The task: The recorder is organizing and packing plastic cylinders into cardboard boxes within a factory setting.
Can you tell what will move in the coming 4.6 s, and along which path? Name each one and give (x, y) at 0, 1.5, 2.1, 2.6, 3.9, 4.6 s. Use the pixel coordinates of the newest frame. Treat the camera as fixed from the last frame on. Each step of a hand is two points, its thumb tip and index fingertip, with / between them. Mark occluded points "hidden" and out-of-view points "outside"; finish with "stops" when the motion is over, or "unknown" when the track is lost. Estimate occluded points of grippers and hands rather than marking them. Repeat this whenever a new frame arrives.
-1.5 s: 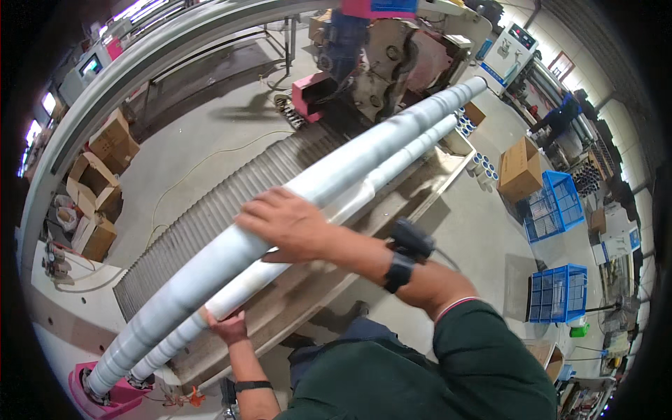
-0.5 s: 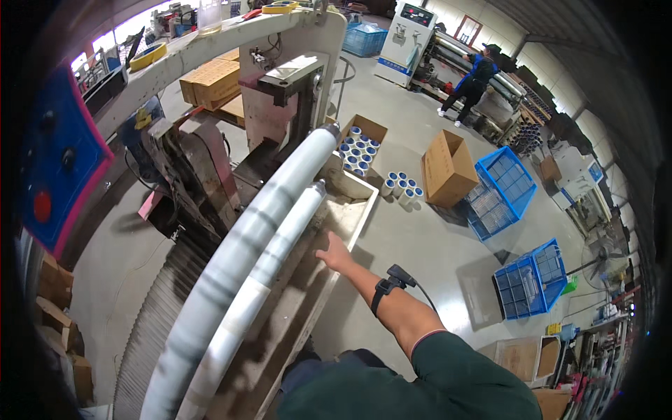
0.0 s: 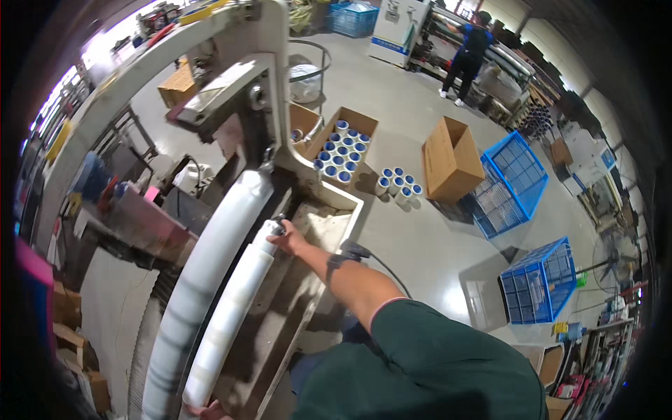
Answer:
long white stack of film rolls: (231, 310) (303, 184) (391, 147) (450, 133) hidden hidden
short film roll offcut: hidden hidden hidden (402, 80) (388, 151) (329, 105)
left hand: (184, 406)/(184, 395) (249, 259)/(248, 248) (308, 143)/(312, 146) (401, 79)/(407, 83) (389, 146)/(388, 154) (323, 94)/(328, 110)
right hand: (267, 238)/(279, 221) (330, 133)/(336, 140) (444, 147)/(441, 153) (495, 189)/(490, 194) (466, 189)/(464, 190) (463, 199)/(461, 201)

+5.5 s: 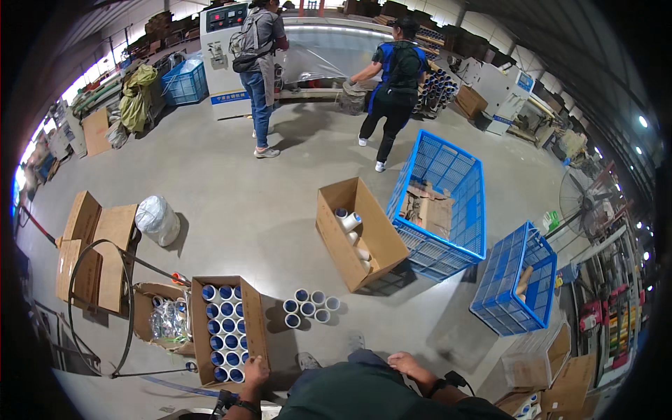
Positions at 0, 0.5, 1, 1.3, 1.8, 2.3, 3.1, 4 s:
left hand: (258, 356)/(259, 360) (300, 356)/(298, 357) (357, 319)/(348, 320) (344, 304)/(342, 307) (372, 295)/(368, 299) (387, 314)/(380, 321) (382, 342)/(381, 344) (373, 308)/(369, 317)
right hand: (388, 361)/(388, 361) (417, 342)/(416, 342) (444, 333)/(441, 335) (453, 316)/(450, 320) (467, 271)/(465, 273) (453, 251)/(452, 253) (432, 248)/(432, 249) (425, 234)/(427, 237)

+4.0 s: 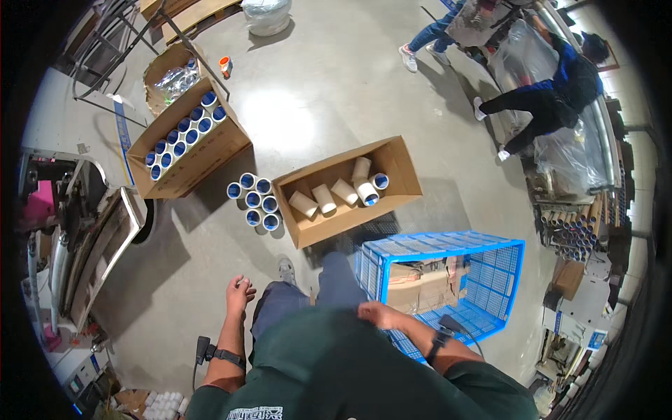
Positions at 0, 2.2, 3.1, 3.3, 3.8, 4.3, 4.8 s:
open brown cardboard box: (345, 191) (307, 192) stops
white film roll with blue core: (324, 198) (309, 206) (306, 202) stops
white film roll with blue core: (344, 191) (344, 191) (345, 189) (346, 194) (298, 202) stops
white film roll with blue core: (366, 192) (366, 192) (366, 192) (366, 192) (366, 192) (362, 188) (328, 188)
left hand: (247, 280)/(243, 277) (275, 179)/(277, 168) stops
right hand: (360, 316)/(359, 317) (317, 225)/(310, 222) (335, 187)/(333, 182) (336, 194)/(336, 193) (302, 213)/(301, 211) (371, 194)/(366, 187) (348, 188)/(346, 182)

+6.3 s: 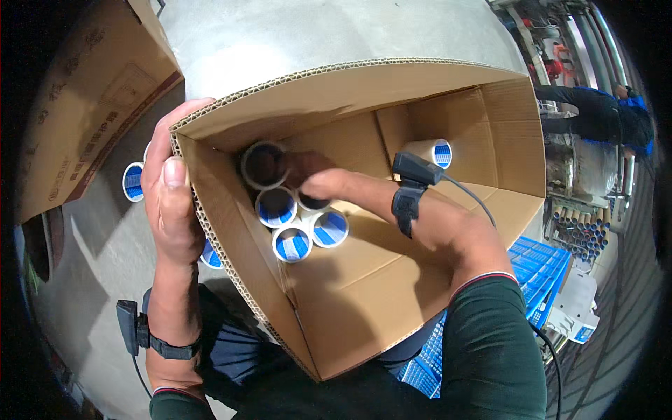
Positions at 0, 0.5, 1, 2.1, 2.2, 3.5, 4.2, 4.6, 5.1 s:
open brown cardboard box: (355, 202) (349, 207) (344, 202) (360, 211) (356, 213) (373, 222) (341, 258) stops
white film roll with blue core: (313, 201) (313, 201) (313, 201) (319, 173) (312, 175) (329, 198) hidden hidden hidden
white film roll with blue core: (265, 165) (248, 171) stops
white film roll with blue core: (430, 153) (421, 154) (406, 136) (344, 175) (336, 177) (312, 150) hidden hidden hidden
left hand: (169, 165)/(197, 110) (168, 165)/(203, 108) (169, 162)/(202, 101) (179, 161)/(218, 98) (179, 163)/(219, 98) (190, 159)/(227, 91) (152, 138)/(145, 117) (135, 148)/(132, 133) (117, 159)/(117, 145)
right hand: (298, 185)/(287, 174) (433, 159)/(432, 150) (392, 145)/(394, 141) (357, 199)/(345, 197) (356, 200)/(347, 197) (318, 182)/(304, 170) (340, 185)/(344, 184) (398, 195)/(393, 160) (280, 191)/(239, 152)

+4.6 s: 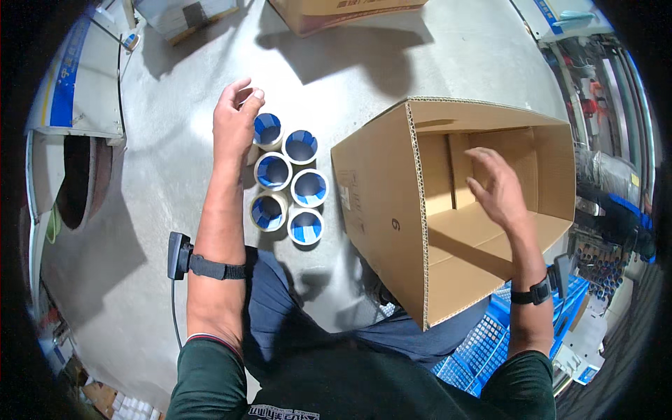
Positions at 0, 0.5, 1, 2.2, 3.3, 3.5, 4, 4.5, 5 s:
open brown cardboard box: (454, 205) (454, 205) (454, 205) (497, 182) (499, 175) (500, 171) (502, 169) (494, 171) (483, 163)
bunch of four white film rolls: (289, 198) (289, 198) (289, 198) (286, 195) (257, 177) (231, 170) (164, 155) (166, 157) (217, 70)
left hand: (261, 93)/(252, 81) (237, 96)/(230, 88) (222, 105)/(215, 95) (292, 216)/(296, 191) (215, 182)/(227, 173) (188, 175)/(201, 162) (144, 181)/(136, 165) (159, 169)/(156, 153) (215, 85)/(223, 75)
right hand: (472, 181)/(473, 154) (436, 138)/(428, 104) (369, 158)/(346, 130) (417, 158)/(424, 126) (405, 165)/(417, 127) (405, 165)/(416, 126) (408, 165)/(418, 126) (392, 176)/(403, 135) (385, 186)/(388, 144)

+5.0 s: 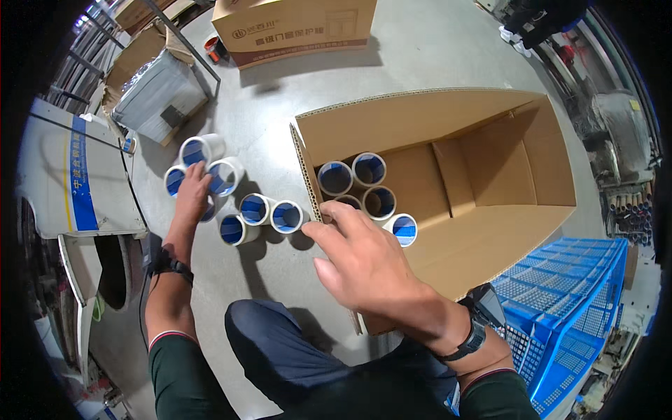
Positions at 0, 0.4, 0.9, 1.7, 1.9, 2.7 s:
open brown cardboard box: (428, 199) (425, 194) (452, 190) hidden hidden hidden
bunch of four white film rolls: (203, 175) (246, 182) stops
left hand: (206, 188)/(209, 178) (248, 192)/(255, 184) (237, 264)/(236, 243) outside outside outside
right hand: (325, 261)/(314, 228) (322, 258)/(315, 225) (317, 251)/(306, 217) unknown

